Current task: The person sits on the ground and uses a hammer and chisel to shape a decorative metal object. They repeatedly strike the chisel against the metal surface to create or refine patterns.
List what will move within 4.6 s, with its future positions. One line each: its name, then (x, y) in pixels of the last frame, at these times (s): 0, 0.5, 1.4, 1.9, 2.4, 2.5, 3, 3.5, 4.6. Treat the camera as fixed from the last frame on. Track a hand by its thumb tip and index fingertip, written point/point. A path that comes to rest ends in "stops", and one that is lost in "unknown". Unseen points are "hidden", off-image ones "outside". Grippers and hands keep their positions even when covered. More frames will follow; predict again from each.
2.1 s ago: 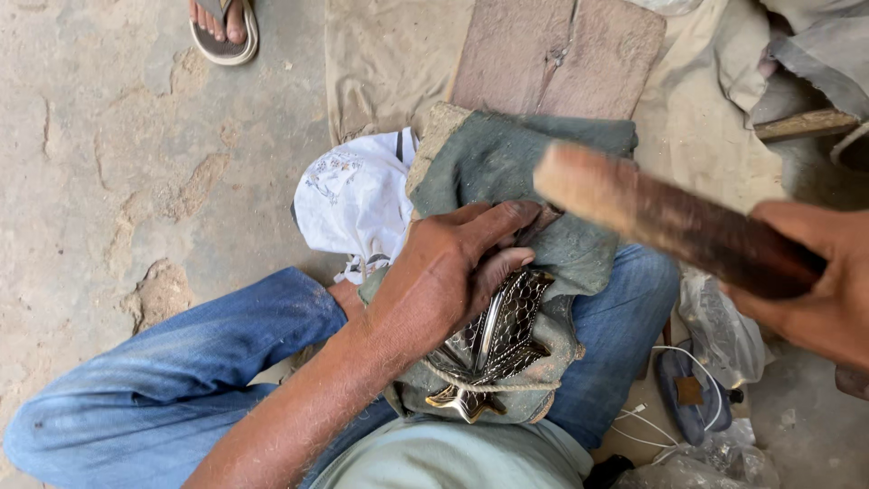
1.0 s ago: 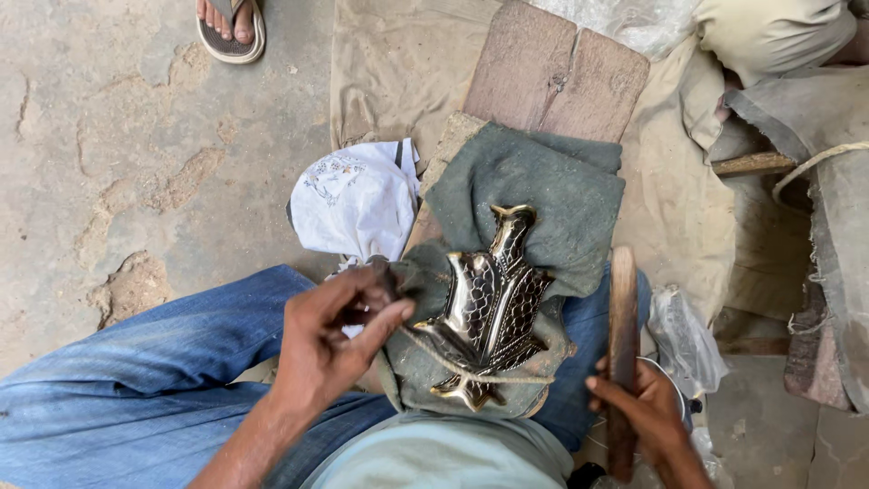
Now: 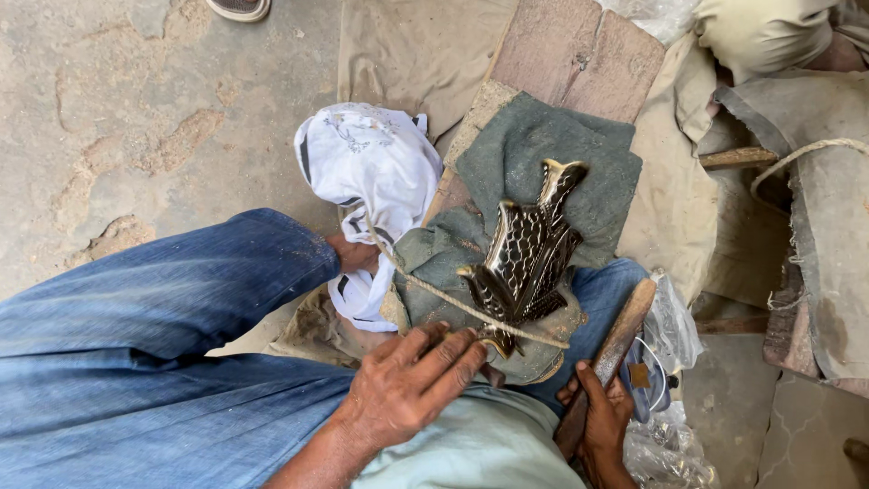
wooden mallet stick: (607, 364) (612, 360) (716, 159) (638, 92) (638, 92) (634, 86) (693, 100) (758, 51) (704, 73)
small metal chisel: (482, 371) (448, 347) (435, 214) (409, 204) (454, 205) (461, 205) (470, 183) (467, 185) (446, 216)
engraved black and brass ornament: (527, 258) (523, 253) (513, 242) stops
left hand: (453, 379)/(475, 340) (444, 351)/(449, 323) (450, 239)/(437, 214) (426, 219)/(416, 197) (458, 240)/(450, 201) (466, 242)/(461, 189) (474, 219)/(466, 169) (471, 222)/(469, 166) (455, 240)/(443, 188)
right hand: (582, 365)/(580, 369) (585, 365)/(582, 364) (675, 260)/(696, 214) (711, 150)/(693, 92) (696, 168)/(688, 102) (701, 169)/(685, 105) (749, 189)/(739, 127) (720, 178)/(700, 116) (799, 169)/(786, 132)

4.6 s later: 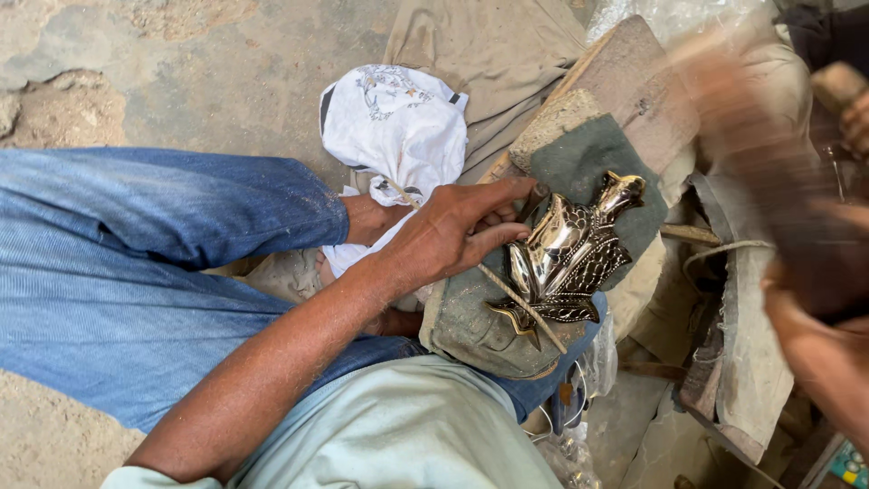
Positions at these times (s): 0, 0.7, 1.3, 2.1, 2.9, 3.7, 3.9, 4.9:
wooden mallet stick: (767, 183) (841, 134) (620, 104) (609, 23) (615, 82) (596, 141) (600, 144) (664, 114)
small metal chisel: (528, 209) (519, 191) (495, 192) (491, 192) (502, 189) (503, 189) (496, 189) (526, 193)
left hand: (526, 235)/(538, 183) (523, 221)/(518, 185) (516, 213)/(493, 200) (511, 218)/(492, 211) (514, 217)/(499, 199) (519, 219)/(502, 208) (515, 218)/(496, 213) (529, 228)/(512, 212)
right hand: (808, 286)/(799, 254) (751, 257)/(773, 216) (703, 156)/(665, 94) (658, 103)/(617, 63) (647, 166)/(624, 136) (678, 164)/(624, 132) (682, 148)/(625, 116) (706, 219)/(651, 180)

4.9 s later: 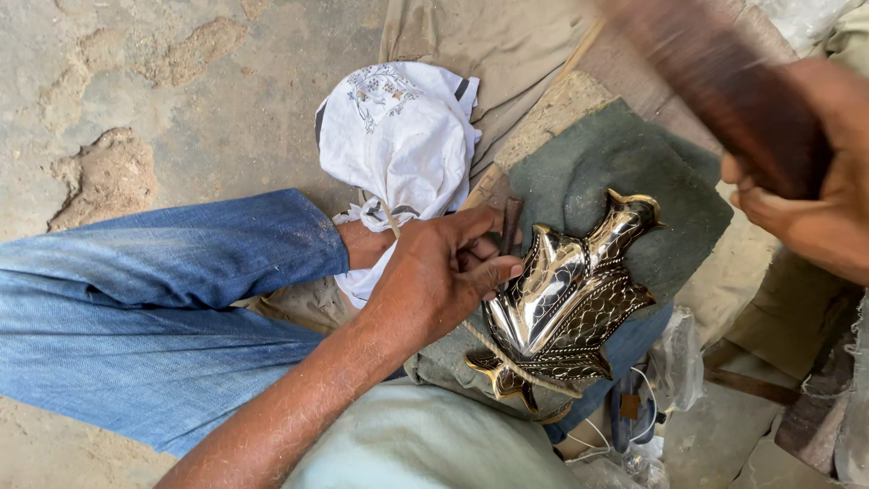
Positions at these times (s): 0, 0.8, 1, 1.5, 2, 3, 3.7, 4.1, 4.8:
wooden mallet stick: (720, 84) (715, 87) (655, 182) (637, 152) (695, 119) (728, 138) (718, 125) (663, 196) (679, 191)
small metal chisel: (509, 230) (493, 233) (506, 235) (499, 243) (510, 250) (518, 259) (512, 256) (506, 257) (512, 274)
left hand: (515, 271)/(495, 252) (510, 271)/(486, 258) (513, 275)/(494, 254) (518, 275)/(488, 271) (520, 287)/(493, 273) (521, 296)/(509, 260) (523, 296)/(500, 277) (528, 297)/(507, 273) (529, 308)/(511, 275)
right hand: (784, 223)/(704, 173) (742, 186)/(693, 126) (778, 229)/(711, 171) (757, 204)/(712, 143) (825, 276)/(741, 201) (794, 267)/(751, 211) (823, 271)/(757, 201) (806, 263)/(767, 202) (795, 257)/(768, 205)

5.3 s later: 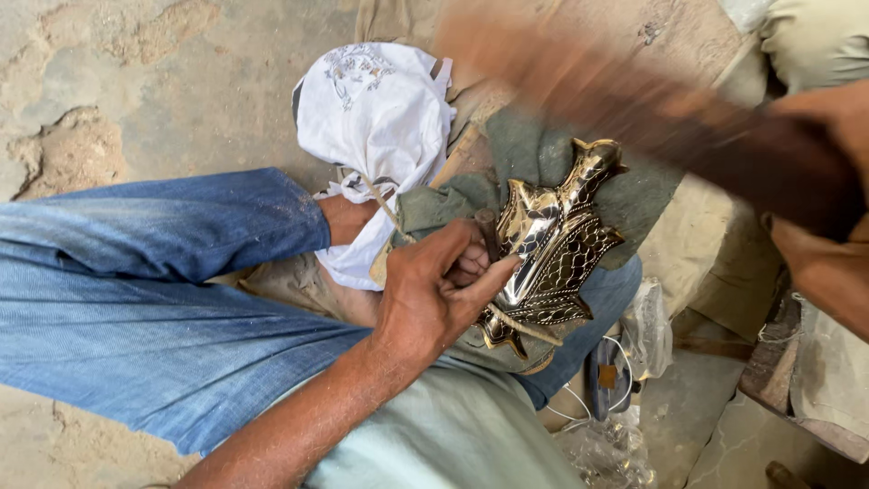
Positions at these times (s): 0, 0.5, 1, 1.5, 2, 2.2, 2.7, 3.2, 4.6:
wooden mallet stick: (652, 120) (716, 128) (726, 125) (713, 225) (667, 250) (727, 223) (748, 247) outside (846, 283)
small metal chisel: (489, 236) (508, 242) (504, 236) (534, 250) (520, 257) (527, 256) (528, 273) (530, 288) (608, 179)
left hand: (514, 264)/(488, 253) (517, 275)/(504, 240) (522, 268)/(499, 251) (534, 283)/(526, 242) (529, 287)/(514, 255) (533, 294)/(518, 263) (534, 303)/(521, 275) (535, 314)/(530, 286) (599, 220)/(602, 169)
right hand: (765, 242)/(723, 175) (784, 223)/(783, 205) (772, 269)/(748, 189) (779, 312)/(753, 237) (781, 314)/(757, 244) (785, 320)/(773, 248) (782, 337)/(802, 283) (782, 369)/(797, 304) (698, 336)/(743, 298)

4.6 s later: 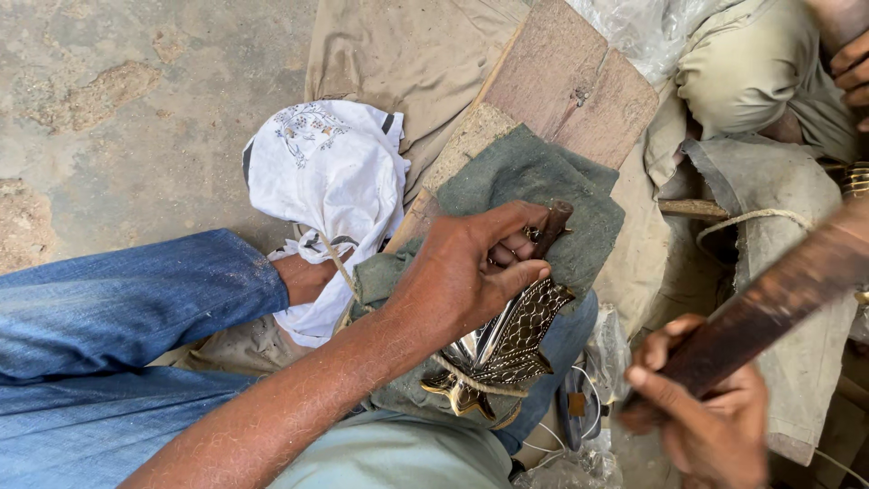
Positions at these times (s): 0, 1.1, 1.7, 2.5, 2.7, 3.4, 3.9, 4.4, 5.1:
wooden mallet stick: (760, 310) (844, 202) (762, 154) (699, 203) (685, 215) (660, 260) (561, 340) (629, 346) (680, 403)
small metal chisel: (549, 232) (560, 231) (553, 222) (555, 230) (551, 227) (536, 261) (537, 346) (626, 269) (625, 296)
left hand: (544, 271)/(542, 223) (552, 272)/(560, 215) (548, 264)/(553, 208) (550, 267)/(552, 218) (548, 267)/(547, 213) (529, 311)/(530, 260) (543, 389)/(546, 350) (615, 292)/(634, 251) (599, 309)/(646, 285)
right hand: (647, 367)/(680, 327) (751, 232)/(755, 205) (768, 263)/(764, 240) (754, 270)/(770, 227) (748, 253)/(748, 215) (671, 328)/(681, 299) (532, 356)/(542, 340) (575, 399)/(596, 364) (602, 422)/(617, 395)

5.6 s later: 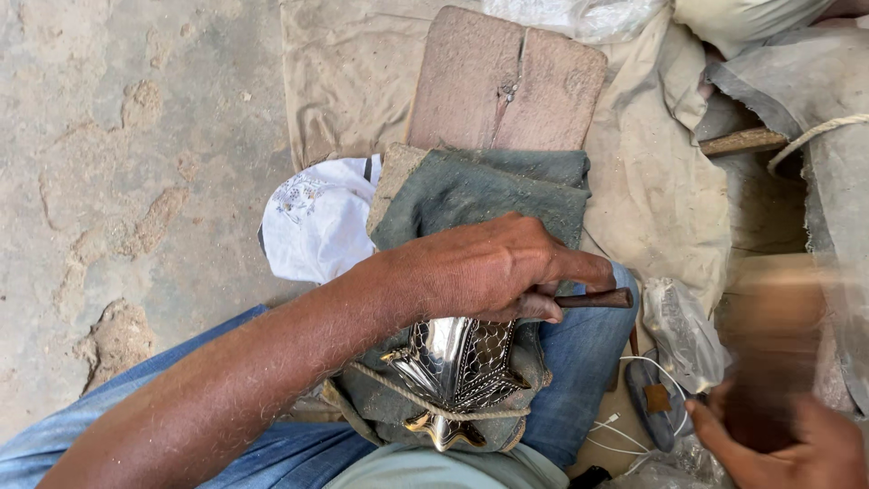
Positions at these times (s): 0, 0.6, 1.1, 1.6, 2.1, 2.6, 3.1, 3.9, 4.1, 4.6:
wooden mallet stick: (774, 353) (795, 359) (724, 325) (692, 316) (774, 339) (721, 314) (664, 272) (638, 269) (693, 263) (725, 277)
small metal chisel: (591, 300) (586, 294) (579, 287) (562, 288) (571, 295) (567, 271) (569, 255) (559, 249) (561, 246) (558, 240)
left hand: (558, 327)/(611, 274) (569, 324)/(614, 277) (571, 317)/(598, 267) (555, 319)/(575, 282) (558, 320)/(583, 287) (549, 305)/(581, 259) (545, 291)/(577, 228) (539, 285)/(573, 225) (537, 282)/(572, 223) (532, 274)/(572, 218)
right hand: (700, 426)/(717, 390) (696, 405)/(719, 379) (700, 383)/(721, 373) (705, 378)/(727, 362) (688, 374)/(711, 358) (658, 376)/(675, 358) (636, 353)/(653, 314) (641, 347)/(649, 309) (646, 337)/(662, 306) (657, 328)/(676, 293)

